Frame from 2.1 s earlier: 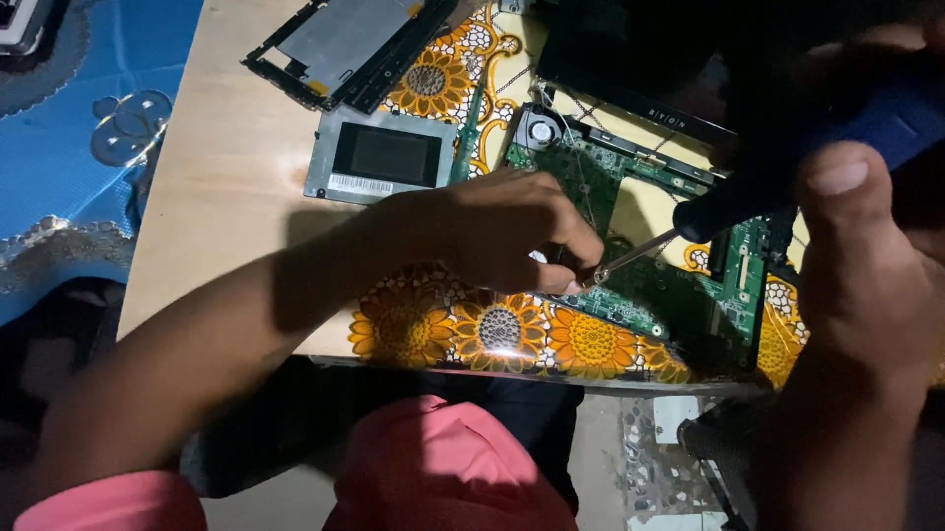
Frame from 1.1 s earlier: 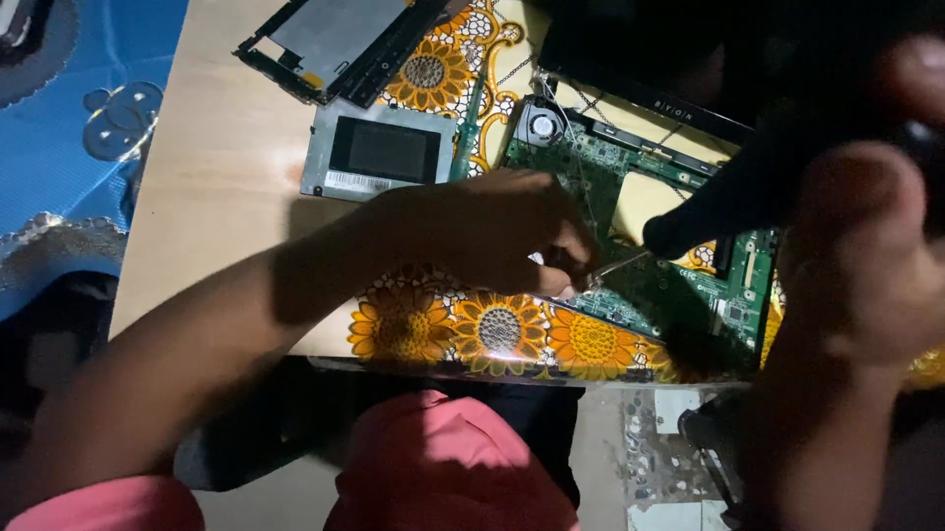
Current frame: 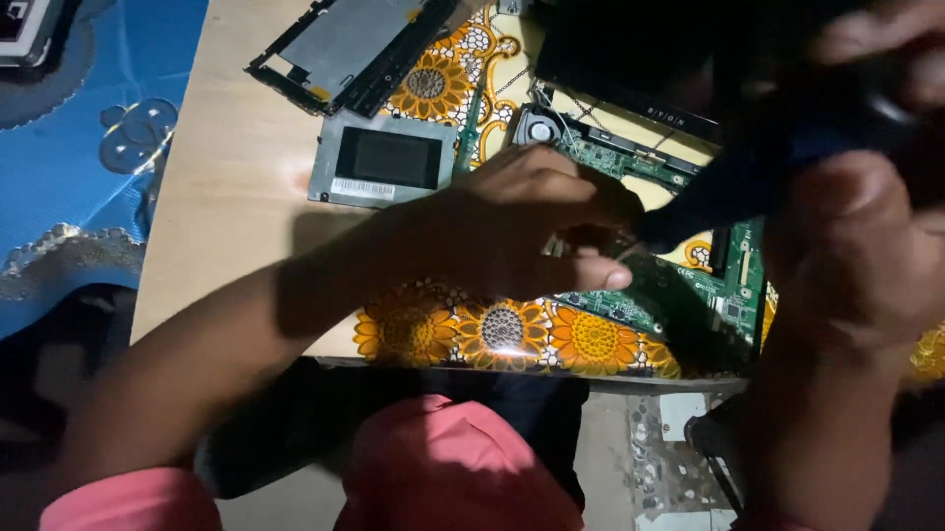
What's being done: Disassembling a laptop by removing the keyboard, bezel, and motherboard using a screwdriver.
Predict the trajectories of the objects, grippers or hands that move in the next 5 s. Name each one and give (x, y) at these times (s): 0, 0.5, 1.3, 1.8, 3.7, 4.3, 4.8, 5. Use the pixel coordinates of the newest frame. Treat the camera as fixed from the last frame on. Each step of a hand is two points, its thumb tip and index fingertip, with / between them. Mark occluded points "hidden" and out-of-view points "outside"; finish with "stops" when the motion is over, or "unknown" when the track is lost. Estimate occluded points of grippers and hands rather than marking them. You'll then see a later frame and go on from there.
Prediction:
blue-handled screwdriver: (723, 192) (714, 175) (729, 187) (767, 199) outside (626, 234) (618, 243) (620, 245)
left hand: (626, 280)/(592, 255) (631, 267)/(589, 264) (639, 281)/(615, 258) (632, 275)/(622, 265) (794, 182)/(792, 196) (496, 213)/(525, 204) (504, 224)/(528, 231) (515, 244)/(546, 232)
right hand: (874, 151)/(889, 59) (758, 142)/(858, 53) (747, 222)/(907, 68) (732, 210)/(861, 38) outside (673, 283)/(674, 258) (654, 256)/(664, 261) (655, 260)/(662, 261)

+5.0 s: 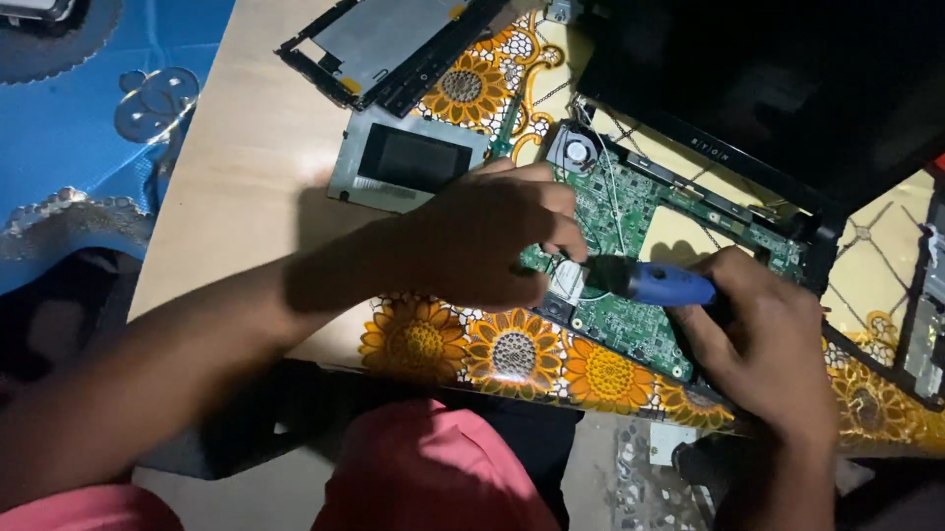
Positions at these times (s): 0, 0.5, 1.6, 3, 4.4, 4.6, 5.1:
blue-handled screwdriver: (647, 282) (606, 356) (883, 274) (746, 163) (746, 173) (738, 178) (711, 180)
left hand: (541, 271)/(575, 263) (550, 267)/(547, 267) (553, 310)/(617, 230) (582, 247)/(590, 235) (580, 254)/(584, 242) (578, 258)/(585, 249) (575, 258)/(585, 252)
right hand: (684, 303)/(690, 305) (622, 317)/(608, 313) (895, 203)/(846, 213) (663, 158)/(696, 141) (848, 159)/(842, 178) (811, 178)/(798, 165) (819, 131)/(782, 132)

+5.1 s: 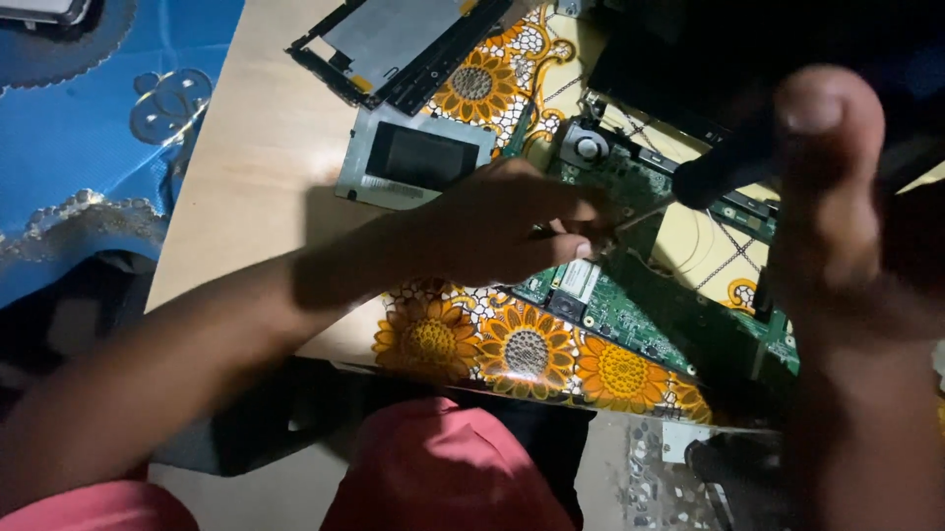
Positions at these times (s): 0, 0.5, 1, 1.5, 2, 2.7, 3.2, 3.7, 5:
blue-handled screwdriver: (731, 162) (716, 145) (737, 143) (744, 126) (727, 131) (746, 138) (748, 145) (584, 27) (529, 27)
left hand: (589, 246)/(600, 240) (593, 247)/(603, 228) (618, 228)/(617, 235) (655, 222)/(639, 204) (634, 228)/(622, 198) (655, 238)/(600, 217) (648, 260)/(613, 229) (600, 102)/(607, 129) (565, 82)/(563, 104)
right hand: (846, 108)/(805, 111) (866, 95)/(853, 111) (939, 56)/(886, 33) (920, 68)/(902, 59) (667, 174)/(712, 135) (690, 184)/(717, 149) (678, 185)/(692, 165) (601, 264)/(581, 226) (915, 225)/(906, 233)

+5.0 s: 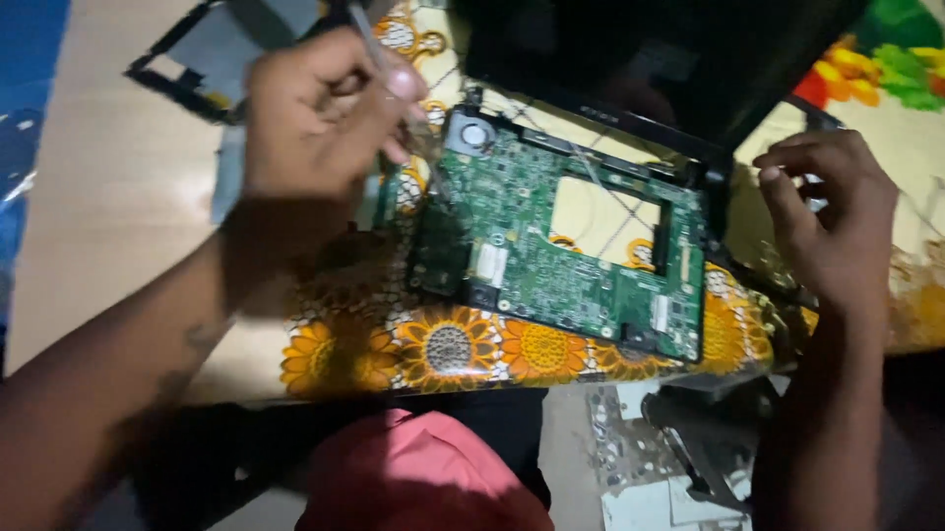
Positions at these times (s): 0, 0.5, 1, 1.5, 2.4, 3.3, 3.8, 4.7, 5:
blue-handled screwdriver: (362, 27) (495, 64) (498, 90) (515, 62) (610, 12) (640, 41) (640, 48) (617, 71) (652, 78)
small white-labelled wireless card: (490, 263) (487, 262) (652, 232) (793, 206) hidden hidden hidden hidden hidden
left hand: (412, 78)/(419, 100) (453, 142)/(433, 185) (465, 150)/(454, 190) (462, 155)/(450, 201) (549, 133)/(542, 145) (561, 138)/(557, 153) (563, 144)/(559, 154) (561, 151)/(542, 162) (572, 150)/(559, 154)
right hand: (763, 171)/(759, 179) (497, 268)/(460, 253) (496, 239)/(477, 248) (796, 214)/(801, 191) outside outside outside/(689, 25) outside/(703, 8) outside/(736, 17)

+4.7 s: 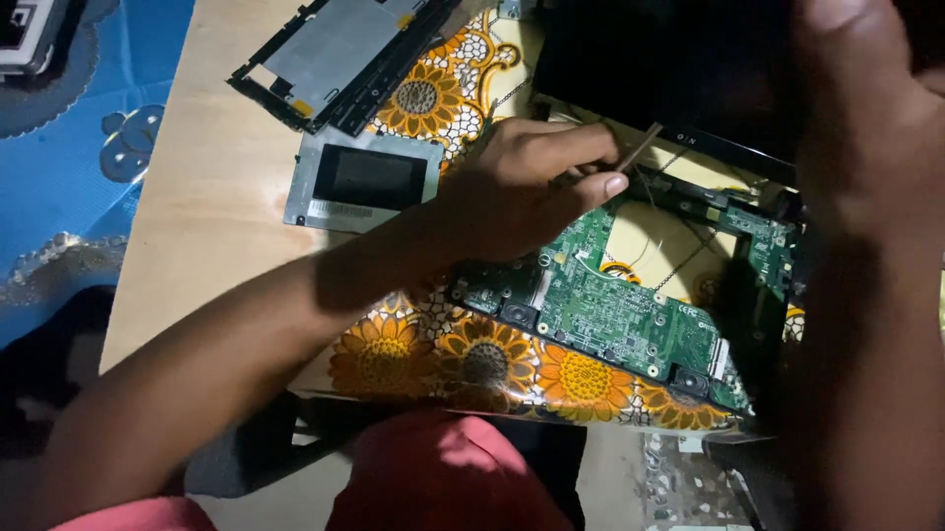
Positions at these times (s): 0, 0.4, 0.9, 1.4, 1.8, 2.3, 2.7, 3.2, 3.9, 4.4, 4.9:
blue-handled screwdriver: (694, 91) (734, 103) (741, 97) (736, 52) (708, 46) (720, 57) (737, 76) (709, 75) outside outside outside
left hand: (617, 179)/(598, 186) (631, 176)/(618, 179) (637, 179)/(610, 174) (653, 151)/(638, 148) (665, 168)/(639, 154) (648, 163)/(645, 156) (636, 167)/(621, 167) (651, 155)/(622, 155) (524, 38)/(503, 90) (536, 47)/(499, 100) (540, 52)/(502, 101)
right hand: (826, 6)/(812, 19) (890, 13)/(848, 34) (930, 37)/outside outside (687, 72)/(694, 9) (659, 84)/(712, 4) (651, 85)/(675, 8) (848, 74)/(693, 0) (592, 228)/(623, 218) (581, 226)/(587, 207) (592, 216)/(635, 214)

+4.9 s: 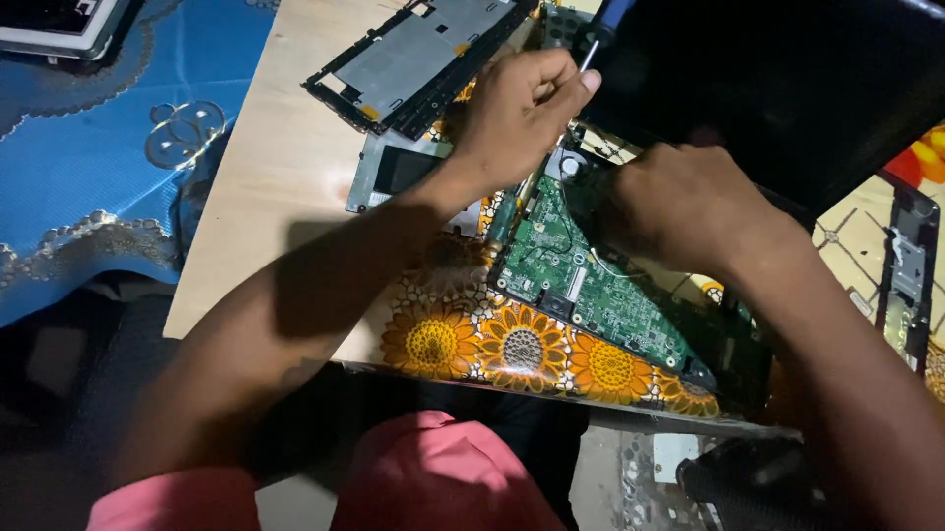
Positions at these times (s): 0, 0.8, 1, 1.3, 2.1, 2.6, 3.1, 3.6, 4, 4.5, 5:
blue-handled screwdriver: (605, 22) (601, 38) (603, 28) (616, 36) (617, 59) (594, 37) (590, 10) (588, 33) (586, 43) (584, 49) (563, 43)
green laptop motherboard: (620, 283) (620, 283) (620, 283) (620, 283) (617, 269) (620, 275) (631, 276) (632, 282) (636, 285) (633, 282) (646, 271)
left hand: (597, 80)/(559, 117) (597, 75)/(560, 111) (591, 76)/(559, 119) (598, 85)/(565, 129) (595, 119)/(584, 142) (581, 99)/(575, 131) (562, 75)/(565, 99) (572, 91)/(564, 114) (576, 98)/(567, 118) (577, 100)/(561, 111) (563, 89)/(547, 112)
right hand: (618, 224)/(655, 225) (630, 231)/(667, 228) (703, 226)/(709, 223) (808, 253)/(815, 247) (643, 371)/(665, 292) (654, 385)/(676, 302) (660, 392)/(696, 329) (653, 390)/(679, 300) (650, 385)/(689, 312) (654, 385)/(692, 305) (661, 388)/(715, 321)

